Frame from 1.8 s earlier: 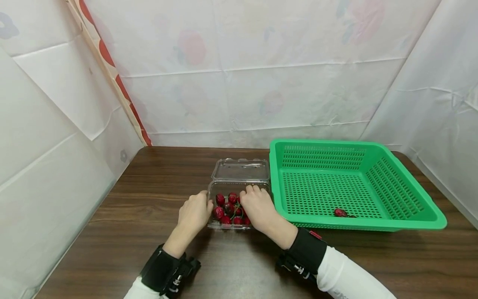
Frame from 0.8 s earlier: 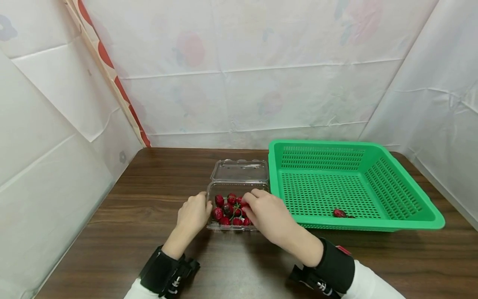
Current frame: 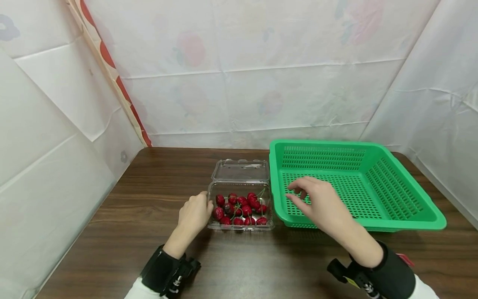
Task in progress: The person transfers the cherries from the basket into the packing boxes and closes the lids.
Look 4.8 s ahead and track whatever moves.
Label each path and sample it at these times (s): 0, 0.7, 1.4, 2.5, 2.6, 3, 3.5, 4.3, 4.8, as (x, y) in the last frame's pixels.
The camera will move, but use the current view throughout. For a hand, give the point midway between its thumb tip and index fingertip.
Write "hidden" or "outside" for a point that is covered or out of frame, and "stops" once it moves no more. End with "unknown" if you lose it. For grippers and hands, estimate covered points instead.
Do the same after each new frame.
red cherry with stem: (339, 213) (339, 213) (339, 213) (338, 214) (337, 212) (336, 206) (338, 195) (327, 182) (302, 184)
right hand: (282, 196) (319, 198) (335, 212) (341, 217) (340, 217) (337, 213) (338, 203) (324, 192) (298, 195)

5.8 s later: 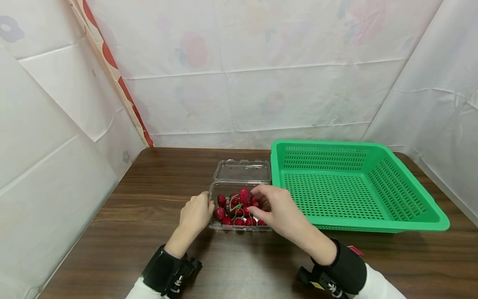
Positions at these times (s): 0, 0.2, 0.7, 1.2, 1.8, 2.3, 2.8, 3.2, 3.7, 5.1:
clear plastic clamshell box: (241, 198) (241, 198) (241, 198) (241, 198) (241, 198) (240, 198) (238, 200) (232, 203) (228, 210) (230, 217)
red cherry with stem: (245, 197) (238, 199) (232, 205) (232, 208) (231, 211) (230, 214) (221, 239) stops
left hand: (205, 201) (205, 200) (205, 200) (205, 199) (205, 200) (205, 201) (200, 205) (192, 210) (188, 219) (191, 198)
right hand: (243, 205) (236, 207) (230, 212) (230, 214) (229, 216) (230, 216) (235, 221) (251, 238) (255, 245) (258, 236)

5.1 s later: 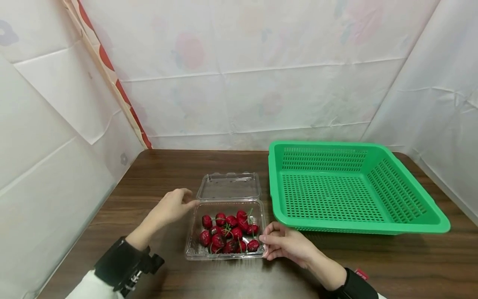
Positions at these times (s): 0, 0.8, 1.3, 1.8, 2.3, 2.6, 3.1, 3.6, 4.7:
clear plastic clamshell box: (227, 219) (227, 219) (227, 217) (227, 212) (226, 214) (226, 219) (227, 227) stops
left hand: (188, 200) (195, 189) (195, 189) (193, 183) (191, 187) (191, 194) (189, 200) (188, 204) (203, 201)
right hand: (256, 238) (257, 239) (257, 239) (257, 239) (257, 238) (258, 238) (268, 257) (265, 233) (255, 241)

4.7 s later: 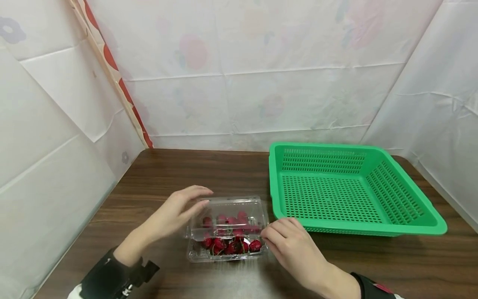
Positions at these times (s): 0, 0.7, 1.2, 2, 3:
left hand: (205, 201) (230, 226) stops
right hand: (255, 240) (256, 256) (264, 254) (262, 246) unknown

